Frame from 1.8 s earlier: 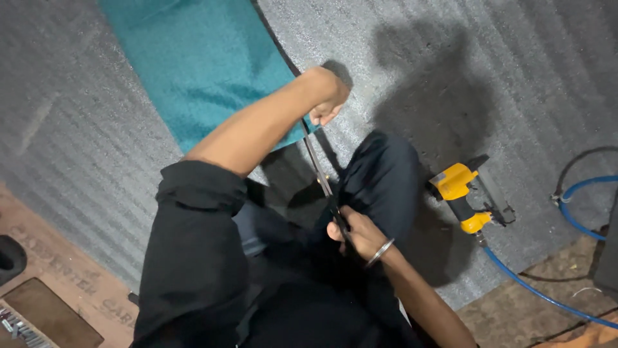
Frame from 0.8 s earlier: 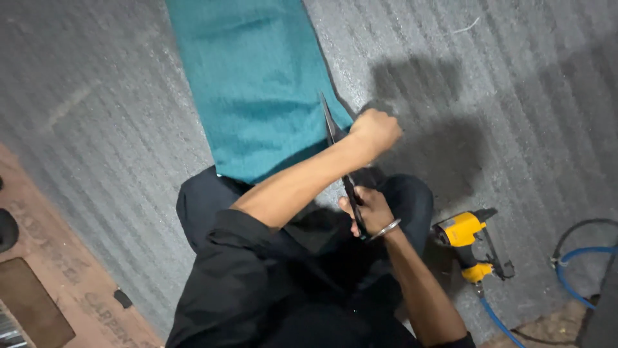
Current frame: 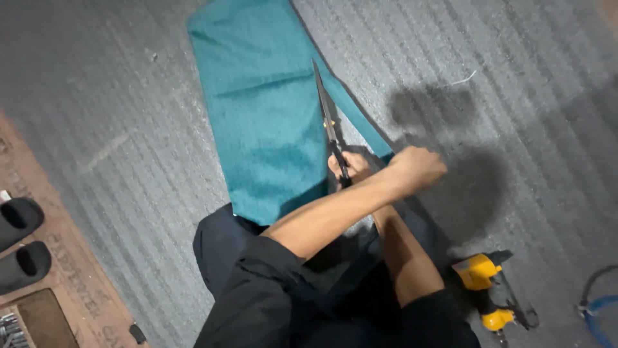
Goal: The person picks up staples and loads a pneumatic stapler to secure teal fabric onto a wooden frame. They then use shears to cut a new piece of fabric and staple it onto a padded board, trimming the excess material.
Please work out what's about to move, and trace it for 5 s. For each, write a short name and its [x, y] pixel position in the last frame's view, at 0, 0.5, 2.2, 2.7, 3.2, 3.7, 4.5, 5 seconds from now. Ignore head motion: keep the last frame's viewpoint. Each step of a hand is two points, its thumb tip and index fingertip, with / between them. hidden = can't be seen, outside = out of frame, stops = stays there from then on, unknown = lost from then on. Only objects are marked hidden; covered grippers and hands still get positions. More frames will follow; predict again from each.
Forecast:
black-handled shears: [330, 129] [296, 83] [441, 114] stops
teal fabric piece: [266, 111] [246, 123] [246, 123] [296, 114] [297, 160] [278, 151] [254, 165] [259, 164]
padded teal frame with white piping: hidden hidden hidden [256, 117] [240, 104] [215, 104] [274, 116] [280, 117]
left hand: [428, 176]/[427, 177] [446, 188]/[450, 189] [163, 218]/[170, 219] [285, 178]/[269, 179] [271, 103]/[261, 84] [278, 66]/[276, 52] [248, 134]/[255, 126] [251, 130]/[250, 113]
right hand: [326, 157]/[339, 168] [296, 104]/[306, 123] outside [331, 159]/[350, 150] [331, 99]/[341, 102] [320, 72]/[332, 81] [304, 136]/[310, 139] [324, 123]/[332, 118]

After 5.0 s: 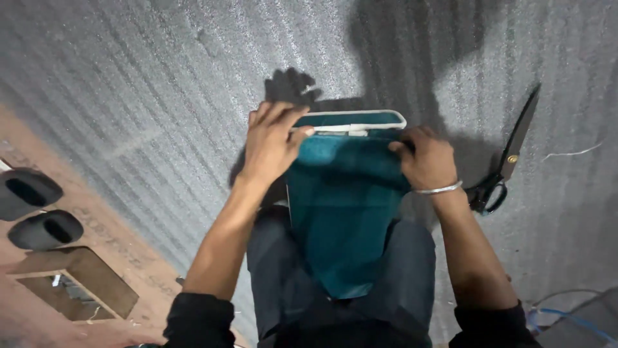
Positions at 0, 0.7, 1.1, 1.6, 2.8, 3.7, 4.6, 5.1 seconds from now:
teal fabric piece: [343, 208] [340, 209] [340, 207] [340, 189] [359, 203] [378, 212] [383, 198] [385, 197]
padded teal frame with white piping: [346, 126] [341, 125] [337, 126] [326, 125] [312, 138] [329, 138] [370, 115] [370, 114]
left hand: [312, 138]/[313, 116] [300, 130]/[299, 113] [293, 147]/[285, 133] [283, 143]/[281, 145] [377, 134]/[381, 121] [401, 131]/[398, 129] [405, 130]/[414, 131] [425, 127]/[425, 126]
right hand: [393, 144]/[402, 140] [396, 132]/[406, 132] [395, 131]/[396, 130] [373, 137]/[384, 126] [385, 135]/[390, 126] [413, 126]/[411, 128] [422, 148]/[420, 136] [401, 152]/[407, 139]

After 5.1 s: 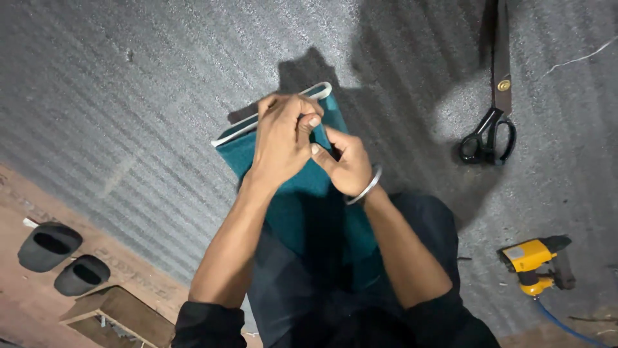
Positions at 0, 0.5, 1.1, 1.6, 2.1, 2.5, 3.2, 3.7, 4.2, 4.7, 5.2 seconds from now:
yellow pneumatic stapler: [534, 265] [534, 265] [534, 265] [534, 265] [565, 214] [590, 183] [283, 63] [290, 52] [279, 44] [557, 85] outside
teal fabric piece: [314, 203] [309, 201] [309, 203] [309, 197] [293, 188] [294, 183] [267, 169] [267, 166] [262, 160] [275, 195] [309, 200]
padded teal frame with white piping: [249, 126] [241, 129] [245, 124] [242, 123] [226, 127] [222, 110] [203, 98] [202, 95] [199, 92] [198, 117] [247, 41]
left hand: [314, 113]/[311, 114] [313, 109]/[311, 101] [317, 96]/[313, 95] [297, 122]/[299, 103] [268, 114]/[259, 89] [288, 87]/[279, 70] [278, 73]/[263, 57] [275, 69]/[261, 55] [267, 64]/[253, 48] [240, 173]/[196, 164] [241, 179]/[210, 155]
right hand: [312, 146]/[314, 129] [327, 119]/[331, 132] [324, 100]/[332, 114] [304, 94]/[313, 105] [531, 231]/[555, 213] [583, 198]/[600, 176] [342, 56]/[327, 36] [332, 51]/[317, 28] [313, 42]/[302, 16] [553, 111]/[569, 72] [326, 196]/[336, 148]

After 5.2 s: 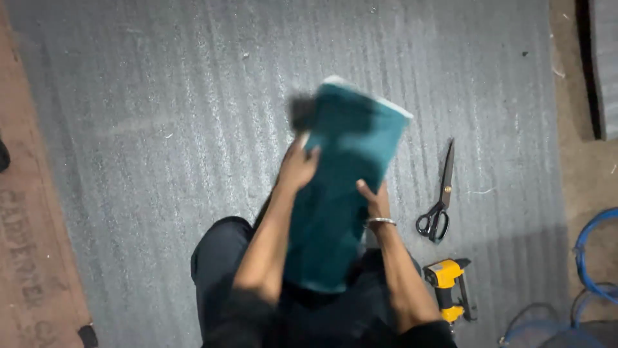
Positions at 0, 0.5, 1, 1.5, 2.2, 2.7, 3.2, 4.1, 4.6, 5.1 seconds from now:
teal fabric piece: [340, 184] [308, 176] [360, 187] [341, 237] [331, 234] [359, 218] [328, 231] [320, 236] [321, 235] [330, 246]
padded teal frame with white piping: [367, 100] [315, 285] [358, 192] [344, 227] [340, 177] [326, 203] [329, 174] [316, 179] [346, 171] [294, 205]
left hand: [316, 149]/[305, 129] [359, 218]/[362, 208] [331, 207]/[316, 205] [323, 174]/[304, 172] [319, 192]/[317, 179] [335, 222]/[332, 224] [300, 183]/[292, 183] [284, 190]/[286, 189] [280, 187]/[285, 186] [344, 200]/[344, 196]
right hand: [350, 187]/[359, 174] [354, 239]/[353, 230] [380, 244]/[394, 222] [347, 234]/[386, 207] [336, 202]/[358, 167] [380, 199]/[374, 189] [345, 189]/[348, 176] [322, 187]/[334, 180] [305, 185]/[308, 174] [320, 195]/[320, 188]

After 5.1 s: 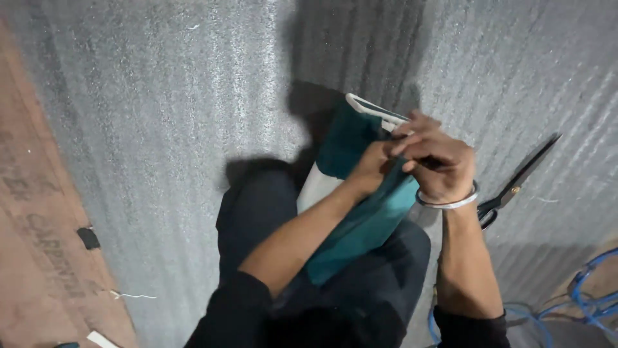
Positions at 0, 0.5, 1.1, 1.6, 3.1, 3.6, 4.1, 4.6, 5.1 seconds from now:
yellow pneumatic stapler: [471, 280] [471, 280] [471, 280] [471, 280] [409, 143] [407, 138] [473, 270] [478, 283] [478, 283]
teal fabric piece: [372, 222] [361, 202] [362, 203] [376, 235] [348, 190] [346, 193] [361, 219] [382, 201] [386, 201]
padded teal frame with white piping: [348, 150] [377, 107] [384, 110] [445, 167] [358, 103] [364, 106] [409, 156] [412, 122] [394, 119]
left hand: [405, 161]/[408, 155] [374, 132]/[362, 130] [363, 118]/[356, 122] [366, 152]/[370, 148] [359, 112]/[359, 83] [359, 118]/[358, 84] [376, 126]/[387, 108] [371, 138]/[364, 124] [349, 138]/[344, 130]
right hand: [396, 164]/[401, 155] [374, 117]/[378, 112] [373, 104]/[381, 103] [387, 163]/[410, 150] [415, 164]/[416, 131] [414, 157]/[424, 128] [455, 290]/[478, 278] [403, 179]/[451, 173] [403, 160]/[449, 127]

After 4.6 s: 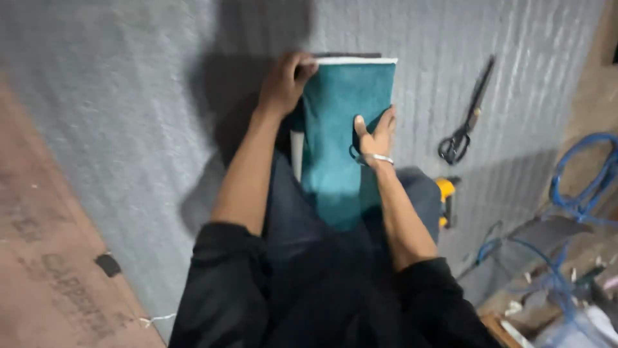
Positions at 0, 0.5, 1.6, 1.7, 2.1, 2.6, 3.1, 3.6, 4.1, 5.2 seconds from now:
yellow pneumatic stapler: [445, 200] [445, 200] [445, 200] [445, 200] [445, 200] [445, 200] [443, 218] [496, 211] [386, 42] [392, 53]
teal fabric piece: [343, 140] [347, 137] [332, 146] [334, 141] [331, 136] [332, 135] [355, 133] [361, 126] [332, 93] [337, 85]
padded teal frame with white piping: [352, 63] [337, 63] [283, 81] [282, 82] [276, 81] [273, 85] [309, 75] [323, 63] [294, 55] [321, 29]
left hand: [322, 73]/[313, 66] [303, 81]/[297, 75] [337, 54]/[330, 39] [338, 52]/[330, 35] [336, 45]/[321, 30] [326, 41]/[318, 38] [343, 44]/[339, 44] [354, 49]/[346, 46] [335, 34]/[331, 33] [331, 41]/[323, 34]
right hand: [357, 123]/[393, 110] [352, 104]/[382, 67] [336, 86]/[357, 63] [338, 77]/[349, 51] [339, 54]/[346, 50] [333, 46]/[342, 57] [440, 240]/[449, 233] [478, 234]/[481, 222] [377, 79]/[381, 67] [377, 88]/[380, 86]

